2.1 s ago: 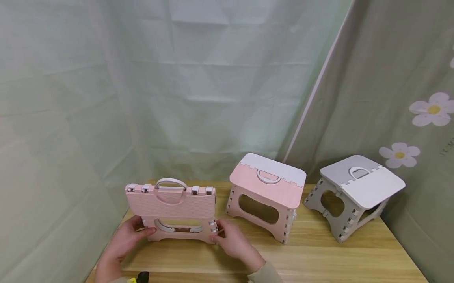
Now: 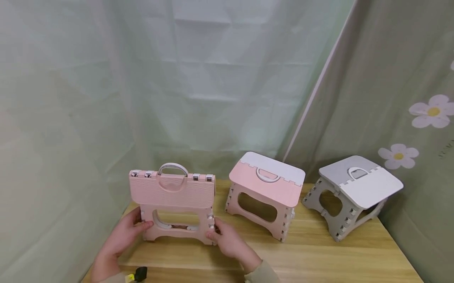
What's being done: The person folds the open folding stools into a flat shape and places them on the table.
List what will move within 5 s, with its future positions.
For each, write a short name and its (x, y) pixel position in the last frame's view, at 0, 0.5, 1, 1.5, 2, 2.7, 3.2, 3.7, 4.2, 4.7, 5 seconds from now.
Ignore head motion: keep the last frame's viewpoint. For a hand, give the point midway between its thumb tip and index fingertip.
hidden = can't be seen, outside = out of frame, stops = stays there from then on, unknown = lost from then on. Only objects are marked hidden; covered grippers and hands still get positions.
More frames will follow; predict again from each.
pink folding stool: (175, 205) (174, 205) (176, 208) (177, 211) (177, 212) (175, 211) (167, 209) (162, 209) stops
left hand: (142, 214) (139, 218) (139, 222) (142, 223) (141, 221) (137, 220) (128, 222) (123, 221) (121, 221) (122, 217) (132, 208)
right hand: (197, 230) (191, 237) (188, 242) (187, 245) (185, 242) (182, 240) (176, 233) (175, 234) (180, 232) (207, 232) (228, 231)

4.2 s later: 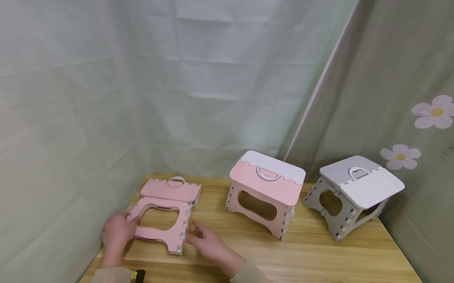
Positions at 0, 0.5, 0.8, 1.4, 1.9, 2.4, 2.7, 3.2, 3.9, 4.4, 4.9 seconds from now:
pink and white folding stool: (265, 189) (265, 189) (265, 189) (265, 189) (265, 189) (265, 189) (264, 190) (264, 192) (263, 194) (262, 194) (258, 196)
left hand: (123, 217) (123, 213) (133, 205) (170, 192) (192, 193) (212, 196) (220, 197) (224, 200) (225, 205) stops
right hand: (180, 229) (207, 229) (227, 229) (260, 224) (275, 227) (283, 218) (279, 219) (276, 218) (274, 220) stops

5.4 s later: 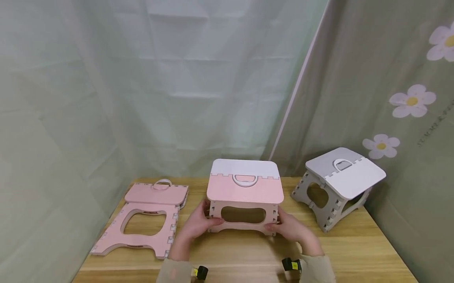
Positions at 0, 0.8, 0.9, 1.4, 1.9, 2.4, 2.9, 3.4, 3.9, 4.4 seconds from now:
left hand: (212, 212) (210, 216) (210, 216) (211, 220) stops

